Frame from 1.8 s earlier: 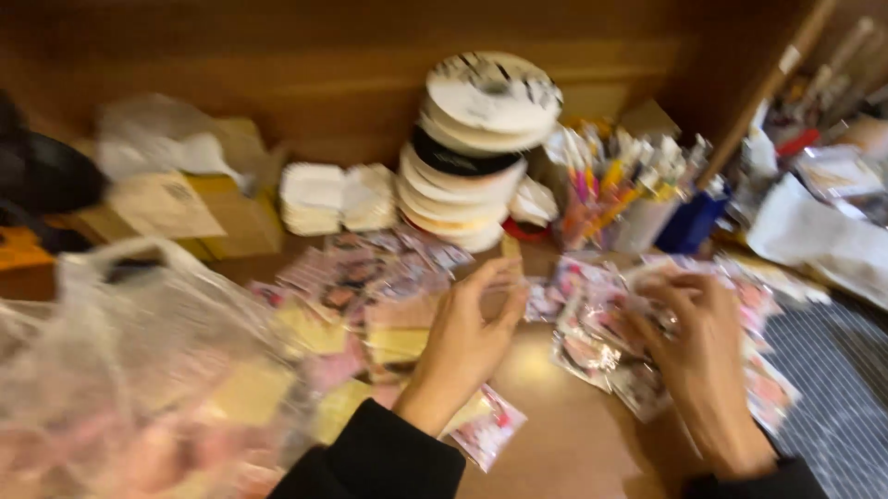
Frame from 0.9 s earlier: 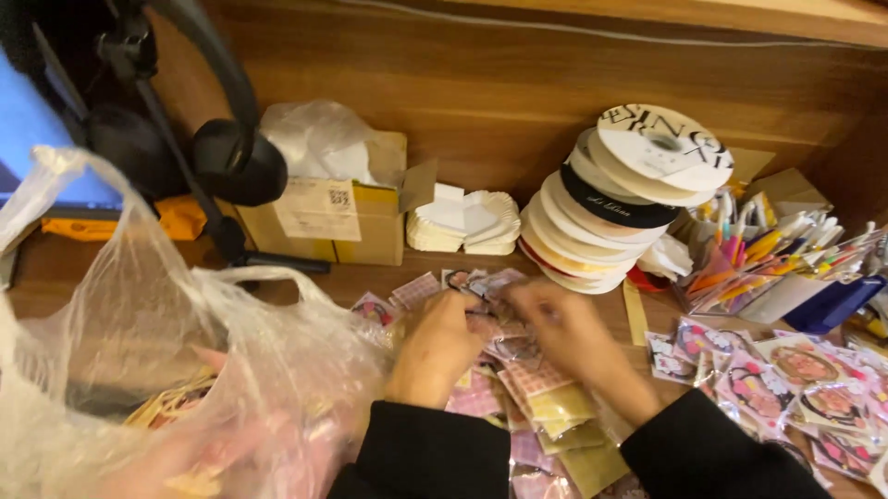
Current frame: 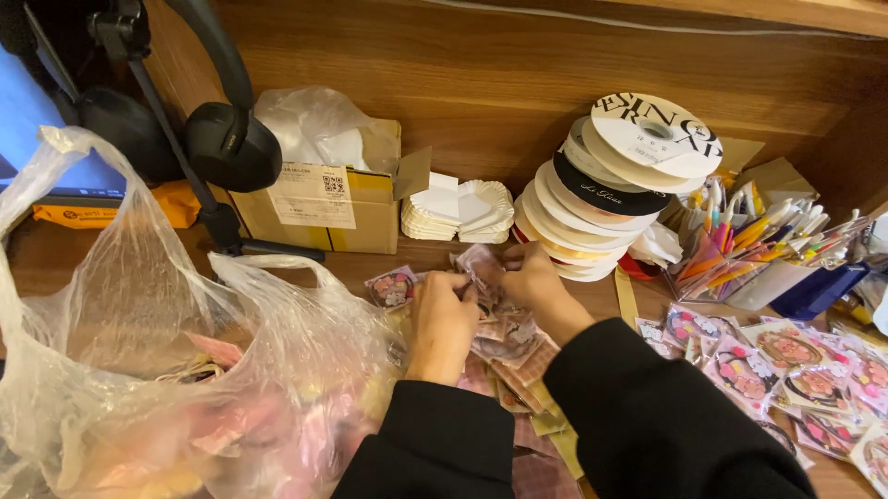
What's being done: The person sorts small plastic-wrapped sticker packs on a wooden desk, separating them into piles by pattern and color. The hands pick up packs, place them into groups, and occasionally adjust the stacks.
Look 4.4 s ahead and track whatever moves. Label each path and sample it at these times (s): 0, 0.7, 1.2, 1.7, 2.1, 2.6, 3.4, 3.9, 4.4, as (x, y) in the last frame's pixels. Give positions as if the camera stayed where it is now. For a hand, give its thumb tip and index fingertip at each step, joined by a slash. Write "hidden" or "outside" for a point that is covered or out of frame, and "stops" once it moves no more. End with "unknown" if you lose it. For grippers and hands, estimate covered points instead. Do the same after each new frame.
bunch of pink and yellow packs: (486, 288) (507, 295) (635, 330) (671, 362) (699, 381) (706, 389) (710, 407) (712, 408) (748, 385)
left hand: (473, 293)/(467, 285) (482, 245)/(484, 223) (657, 324)/(637, 297) (656, 328)/(638, 312) (673, 332)/(662, 326) (674, 347)/(669, 339) (695, 360)/(674, 347) (733, 392)/(697, 348) (737, 352)/(707, 333)
right hand: (477, 273)/(505, 256) (511, 294)/(537, 268) (632, 311)/(644, 293) (744, 317)/(743, 329) (700, 354)/(719, 320) (745, 325)/(760, 320) (761, 350)/(779, 342) (702, 349)/(707, 320) outside

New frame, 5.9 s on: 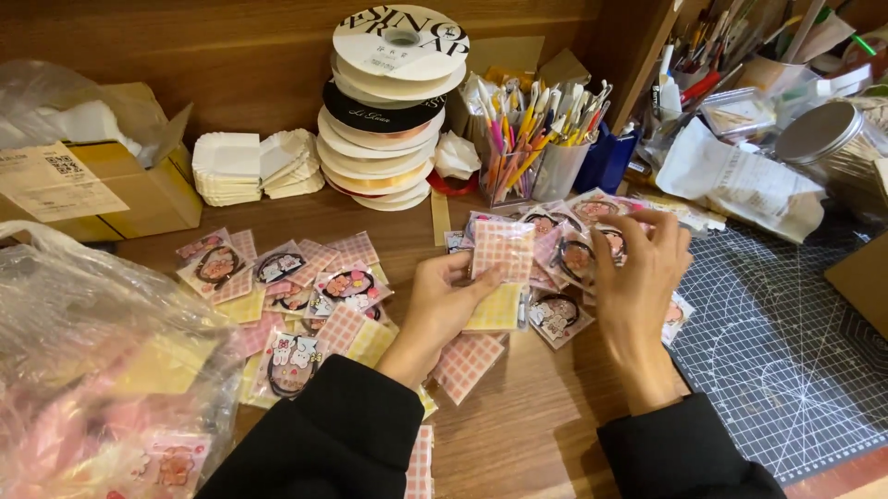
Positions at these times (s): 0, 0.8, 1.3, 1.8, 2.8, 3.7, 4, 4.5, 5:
bunch of pink and yellow packs: (499, 274) (487, 288) (492, 290) (495, 287) hidden hidden hidden hidden hidden
pink checkered pack: (469, 363) (469, 363) (469, 363) (469, 363) (469, 363) (480, 312) (541, 261) (536, 253) hidden
small bunch of checkered packs: hidden hidden hidden hidden hidden (425, 379) (422, 375) (445, 295) (449, 271)
left hand: (510, 276)/(500, 261) (497, 268)/(485, 243) (503, 272)/(479, 239) (492, 261)/(470, 244) (503, 258)/(490, 221) (407, 405)/(434, 327) (407, 429)/(420, 350) (455, 292)/(449, 262) (440, 256)/(438, 237)
right hand: (599, 233)/(603, 222) (497, 278)/(505, 252) (511, 289)/(517, 260) (568, 235)/(579, 234) (567, 224)/(576, 221) (486, 317)/(488, 287) (545, 246)/(554, 247) (466, 305)/(469, 267) (529, 262)/(557, 236)

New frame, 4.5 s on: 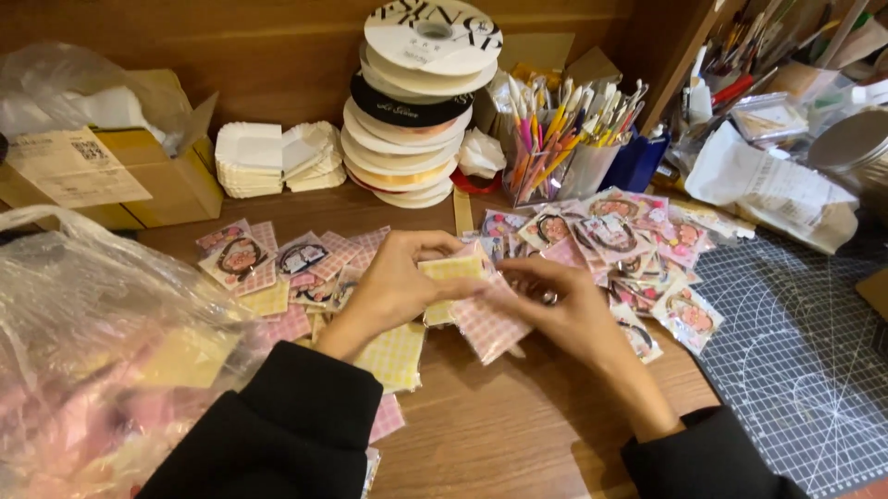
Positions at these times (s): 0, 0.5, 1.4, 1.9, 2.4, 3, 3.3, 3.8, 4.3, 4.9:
small bunch of checkered packs: (472, 294) (475, 269) (503, 255) (606, 233) (592, 229) (592, 229) (592, 229) hidden hidden hidden
small bunch of yellow and pink checkered packs: hidden hidden hidden (387, 352) (375, 335) (412, 270) (452, 245) (462, 238) (480, 242) (476, 241)
white cartoon hair tie pack: hidden hidden hidden hidden hidden (401, 335) (418, 356) stops
left hand: (484, 292)/(477, 260) (468, 254)/(463, 234) (483, 248)/(476, 238) (454, 243)/(460, 222) (352, 331)/(364, 268) (404, 282)/(405, 256) (441, 245)/(448, 221) (449, 241)/(449, 218) (466, 250)/(461, 228) (476, 254)/(474, 234)
right hand: (492, 305)/(495, 265) (555, 263)/(584, 237) (575, 235)/(580, 218) (614, 248)/(644, 220) (366, 359)/(401, 252) (428, 275)/(444, 250) (471, 250)/(480, 221) (573, 213)/(585, 199) (589, 224)/(612, 196) (626, 203)/(625, 192)

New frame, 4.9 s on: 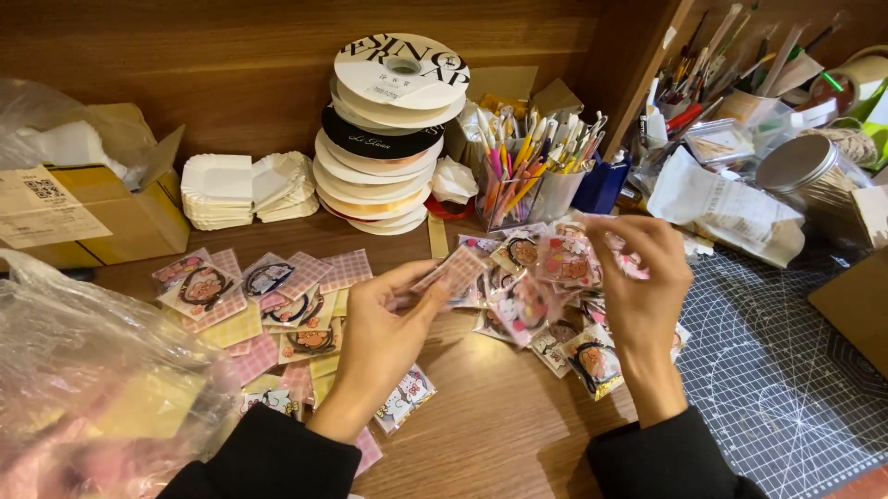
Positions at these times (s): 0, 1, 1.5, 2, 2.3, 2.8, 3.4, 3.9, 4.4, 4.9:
white cartoon hair tie pack: (405, 396) (388, 382) hidden hidden hidden hidden hidden hidden hidden hidden
handful of pastel packs: hidden (332, 402) (337, 389) (346, 390) (353, 400) (400, 313) (481, 292) (509, 290) (476, 299) (476, 299)
left hand: (451, 285)/(449, 265) (329, 360)/(338, 279) outside/(351, 322) (320, 462)/(337, 339) (302, 471)/(337, 363) (367, 322)/(336, 224) (495, 281)/(485, 265) (545, 318)/(529, 268) (376, 477)/(381, 410) (414, 423)/(406, 381)
right hand: (593, 230)/(592, 220) (361, 391)/(377, 326) (334, 423)/(351, 308) (332, 424)/(358, 330) (340, 435)/(368, 379) (395, 315)/(402, 324) (583, 241)/(586, 229) (604, 269)/(571, 256) (631, 231)/(664, 202) (580, 242)/(598, 221)

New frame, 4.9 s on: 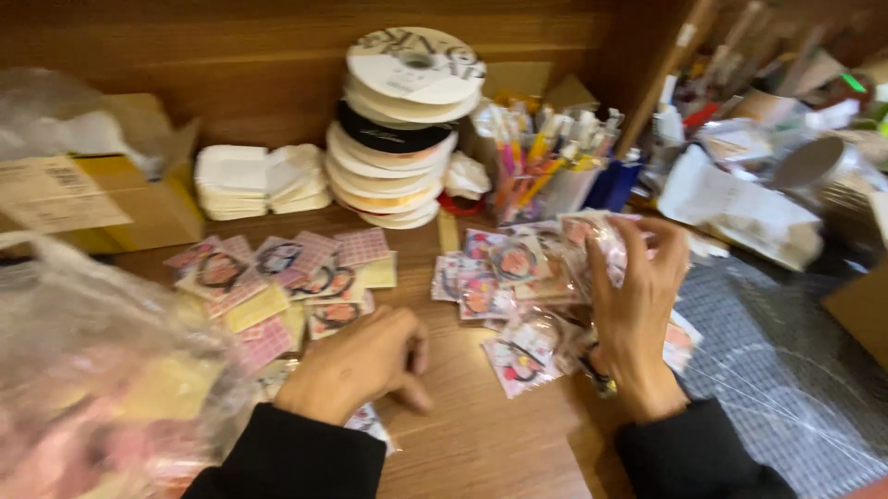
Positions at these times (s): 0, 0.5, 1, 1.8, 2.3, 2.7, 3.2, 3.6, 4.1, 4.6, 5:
cartoon pack with blue hair tie: (369, 427) (357, 432) (561, 264) (518, 266) (518, 266) hidden hidden hidden hidden hidden hidden
bunch of pink cartoon packs: (271, 266) (271, 266) (270, 271) (279, 269) (322, 282) (343, 266) (491, 271) (494, 282) (494, 285) (508, 290) (502, 290)
cream pack with black hair tie: hidden (203, 274) (203, 274) (207, 263) (299, 286) (316, 279) (490, 288) (519, 289) (604, 251) hidden hidden
left hand: (425, 412)/(417, 371) (313, 403)/(310, 346) (327, 320)/(315, 280) (236, 285)/(204, 262) (289, 331)/(292, 276) (250, 249)/(228, 215) (479, 245)/(474, 231) (492, 266)/(479, 246) (498, 276)/(472, 259) (526, 295)/(499, 264) (512, 286)/(489, 255)
right hand: (593, 239)/(612, 217) (350, 445)/(355, 405) (547, 257)/(563, 243) (313, 273)/(339, 254) (299, 274)/(340, 234) (304, 269)/(326, 231) (490, 281)/(498, 268) (504, 278)/(520, 238) (595, 238)/(618, 219) (525, 254)/(545, 222) (568, 238)/(574, 225)

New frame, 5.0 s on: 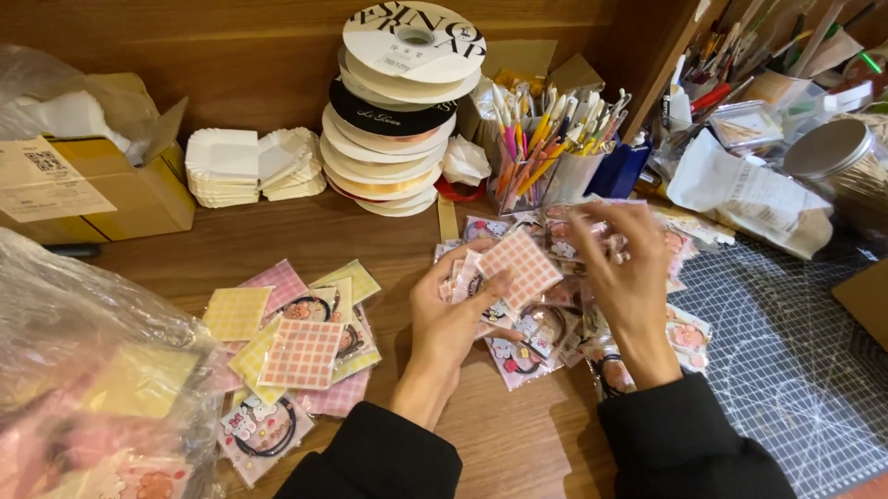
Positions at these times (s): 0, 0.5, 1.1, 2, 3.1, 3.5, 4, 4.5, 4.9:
stack of yellow and pink checkered packs: (294, 337) (294, 337) (294, 337) (294, 337) (308, 337) (310, 315) (317, 300) (304, 272) (336, 264)
left hand: (512, 273)/(489, 241) (498, 271)/(493, 253) (517, 262)/(508, 260) (461, 250)/(491, 242) (295, 419)/(255, 278) (283, 334)/(291, 282) (272, 340)/(300, 259) (298, 285)/(280, 233) (351, 282)/(338, 252)
right hand: (571, 223)/(577, 210) (612, 208)/(609, 196) (526, 244)/(545, 236) (567, 246)/(576, 247) (333, 320)/(364, 267) (279, 336)/(325, 247) (292, 298)/(317, 267) (314, 301)/(333, 275) (370, 266)/(392, 233)

